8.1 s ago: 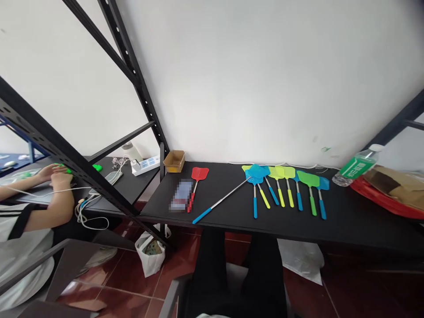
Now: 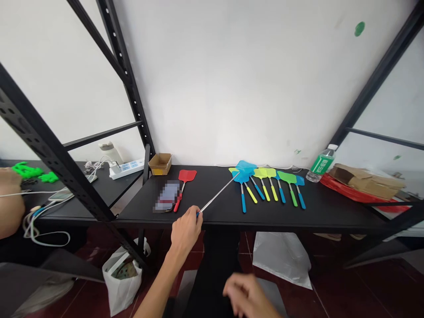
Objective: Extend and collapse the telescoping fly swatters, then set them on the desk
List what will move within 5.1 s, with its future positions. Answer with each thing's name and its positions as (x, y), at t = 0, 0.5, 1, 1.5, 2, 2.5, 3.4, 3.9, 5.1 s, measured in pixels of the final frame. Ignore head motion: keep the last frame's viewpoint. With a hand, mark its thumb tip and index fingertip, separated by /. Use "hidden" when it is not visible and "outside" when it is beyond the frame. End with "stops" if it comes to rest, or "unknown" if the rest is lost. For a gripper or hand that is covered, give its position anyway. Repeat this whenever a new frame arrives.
long blue telescoping fly swatter: (220, 192) (292, 229) (285, 235) (282, 235) (280, 238) (284, 238) (284, 241) (291, 243) (281, 244)
left hand: (201, 214)/(200, 215) (222, 232)/(225, 229) (226, 235)/(223, 242) (221, 232)/(218, 237) (221, 232)/(219, 236) (219, 232)/(215, 239) (217, 234)/(218, 241) (214, 236)/(209, 251) (235, 246)/(235, 245)

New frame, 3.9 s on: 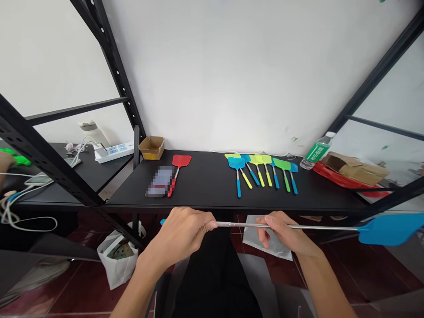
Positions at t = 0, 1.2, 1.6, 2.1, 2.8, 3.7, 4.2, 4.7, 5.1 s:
long blue telescoping fly swatter: (285, 226) (275, 228) (282, 236) (286, 242) (277, 231) (282, 234) (281, 224) (270, 218) (265, 225)
left hand: (210, 221)/(204, 235) (231, 230)/(230, 229) (232, 235)/(219, 247) (228, 237)/(218, 252) (217, 225)/(216, 228) (224, 230)/(213, 244) (221, 220)/(228, 214) (236, 227)/(225, 231) (230, 225)/(220, 243)
right hand: (263, 216)/(261, 246) (247, 216)/(246, 248) (249, 228)/(243, 252) (256, 237)/(243, 254) (256, 222)/(243, 238) (255, 227)/(246, 250) (255, 213)/(247, 233) (260, 205)/(260, 233) (254, 212)/(256, 247)

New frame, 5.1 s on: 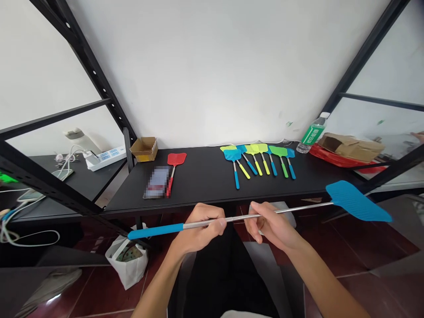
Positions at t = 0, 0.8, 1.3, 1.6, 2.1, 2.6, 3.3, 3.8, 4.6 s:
long blue telescoping fly swatter: (262, 215) (272, 219) (281, 228) (280, 227) (284, 226) (273, 225) (266, 224) (267, 223) (263, 216)
left hand: (227, 219)/(219, 237) (218, 206)/(201, 229) (218, 207)/(198, 231) (218, 206)/(200, 231) (217, 206)/(199, 232) (217, 214)/(206, 242) (227, 226)/(220, 243) (228, 225)/(217, 250) (215, 210)/(213, 228)
right hand: (251, 202)/(254, 237) (256, 208)/(249, 236) (265, 223)/(249, 239) (266, 224)/(249, 237) (271, 223)/(251, 233) (276, 225)/(254, 238) (263, 209)/(258, 253) (262, 209)/(262, 251) (268, 210)/(248, 221)

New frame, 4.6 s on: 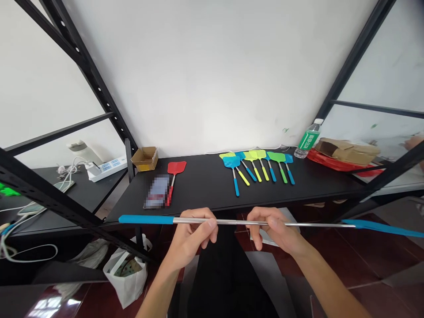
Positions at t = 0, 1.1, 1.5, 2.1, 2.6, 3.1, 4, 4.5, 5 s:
long blue telescoping fly swatter: (262, 223) (269, 194) (283, 196) (306, 206) (294, 199) (289, 203) (264, 201) (276, 208) (271, 206)
short blue fly swatter: (234, 174) (234, 174) (234, 174) (234, 174) (228, 176) (227, 175) (225, 177) (225, 177) (228, 176)
left hand: (215, 219)/(213, 238) (248, 250)/(243, 256) (249, 250)/(244, 258) (247, 251)/(243, 259) (246, 252)/(240, 260) (248, 253)/(244, 260) (248, 255)/(245, 261) (248, 252)/(244, 259) (249, 249)/(249, 250)
right hand: (266, 217)/(248, 230) (262, 196)/(253, 196) (288, 196)/(278, 189) (306, 204)/(297, 197) (293, 197)/(285, 191) (289, 202)/(282, 195) (264, 202)/(259, 193) (279, 209)/(269, 199) (273, 207)/(264, 197)

